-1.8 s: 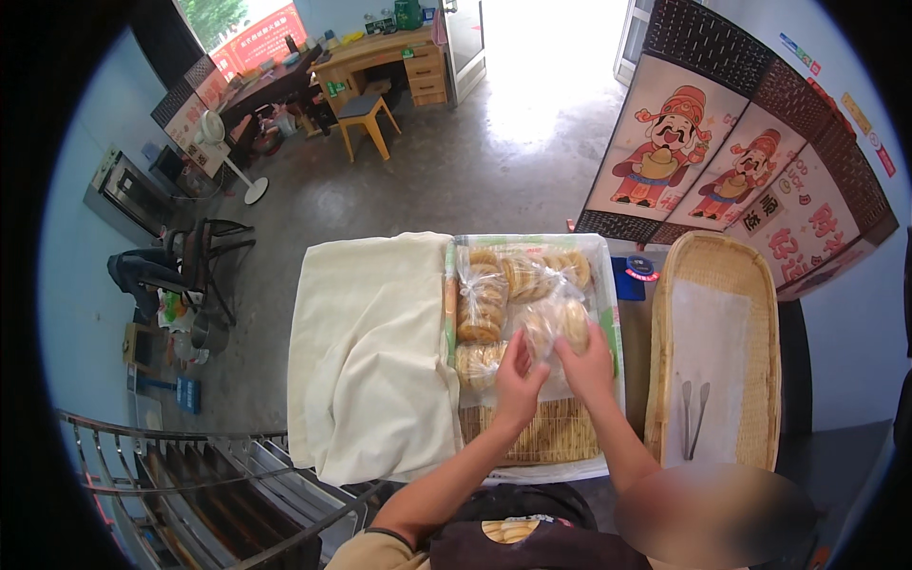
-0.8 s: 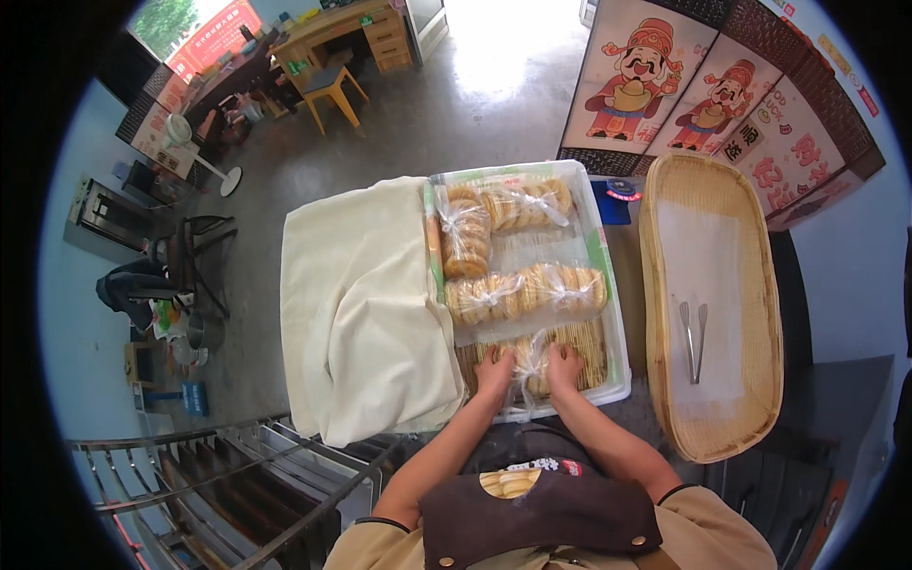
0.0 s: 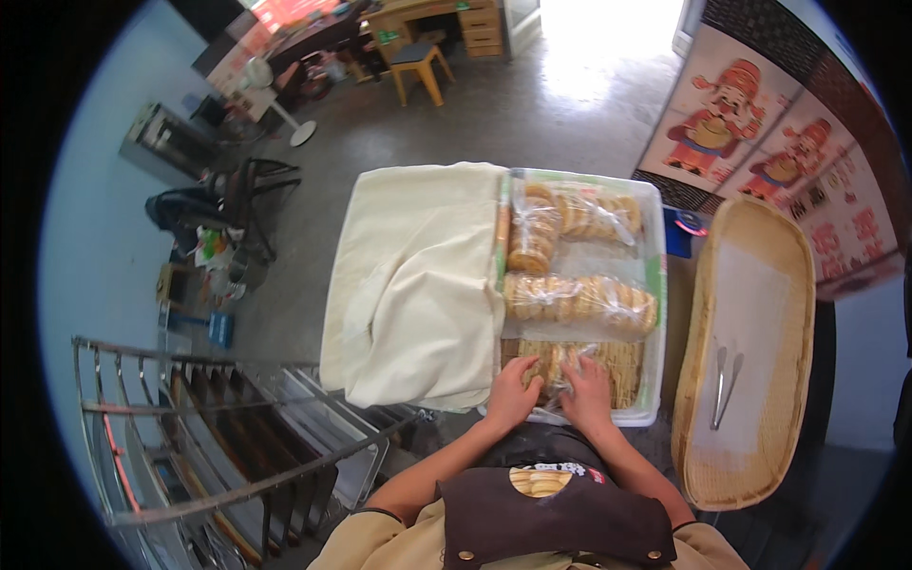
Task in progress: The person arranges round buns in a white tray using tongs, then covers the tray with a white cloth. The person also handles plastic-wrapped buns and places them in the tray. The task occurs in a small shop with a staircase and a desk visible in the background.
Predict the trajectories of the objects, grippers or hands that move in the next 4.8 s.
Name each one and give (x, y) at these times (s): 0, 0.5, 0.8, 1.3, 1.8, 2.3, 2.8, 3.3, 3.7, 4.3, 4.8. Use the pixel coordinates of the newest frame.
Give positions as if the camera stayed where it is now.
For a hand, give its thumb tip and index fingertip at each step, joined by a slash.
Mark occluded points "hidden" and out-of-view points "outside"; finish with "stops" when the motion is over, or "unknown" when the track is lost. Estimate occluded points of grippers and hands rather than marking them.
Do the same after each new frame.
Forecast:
clear plastic bag of buns: (556, 376) (565, 370) (535, 373) (505, 381) (549, 393) (440, 378) (406, 350) (398, 358) (406, 363) hidden hidden
cream-white cloth: (418, 285) (415, 287) (414, 248) (418, 270) (419, 277) (402, 239) (403, 234) (401, 245) (405, 245) (405, 259) (414, 253)
beige cloth: hidden hidden (398, 363) (398, 363) (369, 357) (341, 351) (326, 344) (321, 351) (331, 353) (390, 362) (393, 356)
left hand: (538, 380)/(531, 359) (435, 376)/(433, 360) (352, 290)/(359, 284) (402, 320)/(401, 302) (444, 357)/(439, 336) (353, 296)/(360, 280) (358, 286)/(363, 273) (368, 302)/(376, 286) (371, 310)/(374, 294) (380, 334)/(383, 318) (347, 297)/(358, 287)
right hand: (565, 391)/(569, 363) (584, 375)/(579, 366) (556, 380)/(555, 370) (523, 377)/(522, 366) (560, 390)/(563, 382) (443, 363)/(445, 355) (412, 335)/(411, 334) (409, 380)/(407, 333) (431, 384)/(406, 349) (446, 284)/(478, 272) (434, 341)/(446, 312)

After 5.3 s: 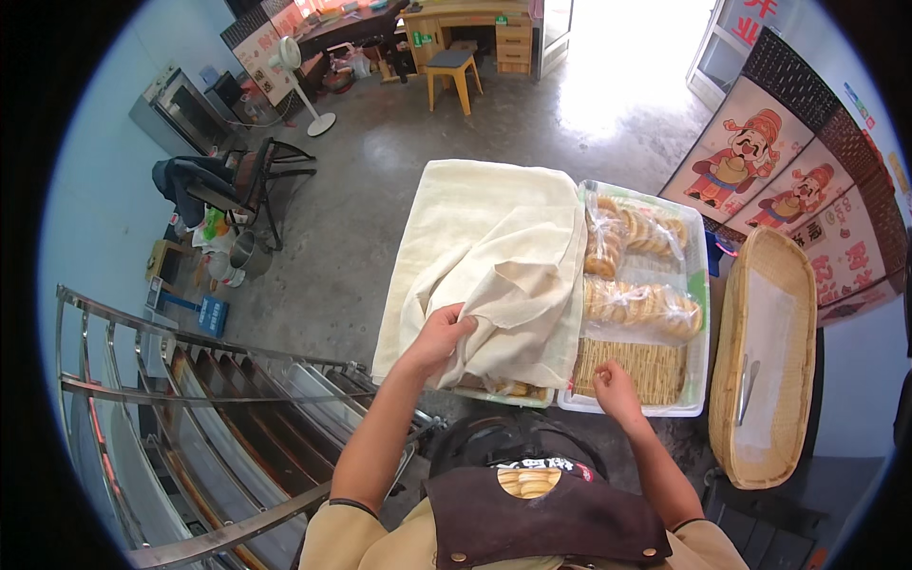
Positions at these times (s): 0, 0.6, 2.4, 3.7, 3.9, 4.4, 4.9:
cream-white cloth: (487, 271) (493, 266) (492, 293) (499, 264) (492, 262) (494, 261) (497, 254)
left hand: (475, 315)/(486, 309) (446, 290)/(458, 279) (394, 361)/(418, 353) (399, 362)/(393, 352) (409, 354)/(391, 341) (423, 346)/(425, 353) (377, 326)/(374, 330)
right hand: (589, 374)/(597, 369) (517, 342)/(520, 340) (614, 346)/(597, 349) (582, 323)/(583, 310) (576, 347)/(575, 326) (607, 263)/(597, 255) (623, 271)/(601, 267)

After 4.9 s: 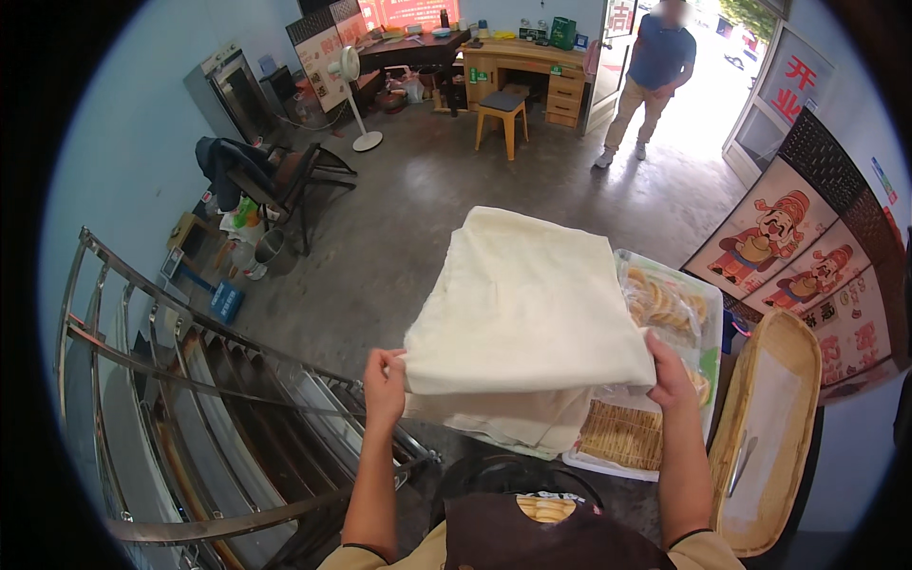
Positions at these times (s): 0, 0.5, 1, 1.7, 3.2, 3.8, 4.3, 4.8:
cream-white cloth: (527, 311) (525, 326) (519, 355) (544, 211) (520, 307) stops
left hand: (398, 359)/(394, 363) (362, 370)/(359, 378) (396, 461)/(386, 420) (380, 119)/(383, 114) (392, 352)/(383, 346) (433, 359)/(413, 329) (431, 361)/(415, 328) (422, 355)/(416, 328)
right hand: (642, 343)/(621, 335) (641, 405)/(644, 353) (620, 493)/(632, 441) (714, 189)/(717, 197) (563, 428)/(568, 427) (552, 388)/(567, 367) (566, 387)/(572, 373) (567, 386)/(577, 373)

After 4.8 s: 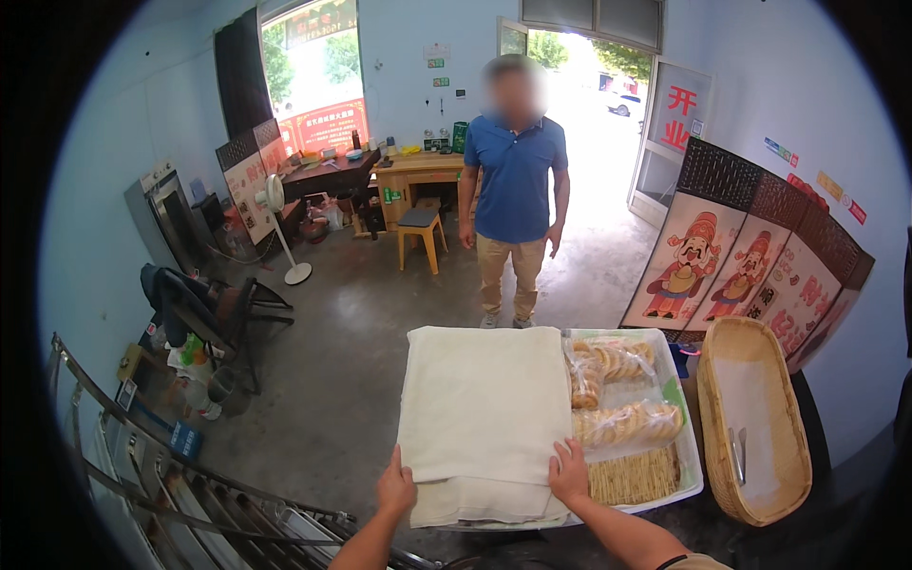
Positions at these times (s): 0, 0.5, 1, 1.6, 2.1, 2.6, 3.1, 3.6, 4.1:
left hand: (408, 470)/(395, 447) (408, 470)/(396, 446) (408, 469)/(395, 446) (404, 469)/(394, 453) (407, 468)/(401, 464) stops

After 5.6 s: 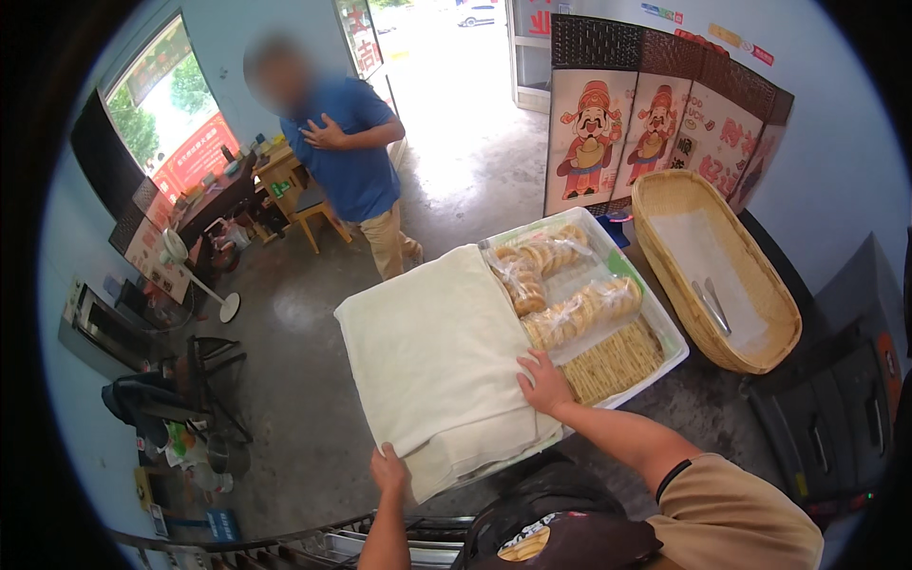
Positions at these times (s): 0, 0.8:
right hand: (519, 377)/(520, 360) (612, 367)/(608, 361)

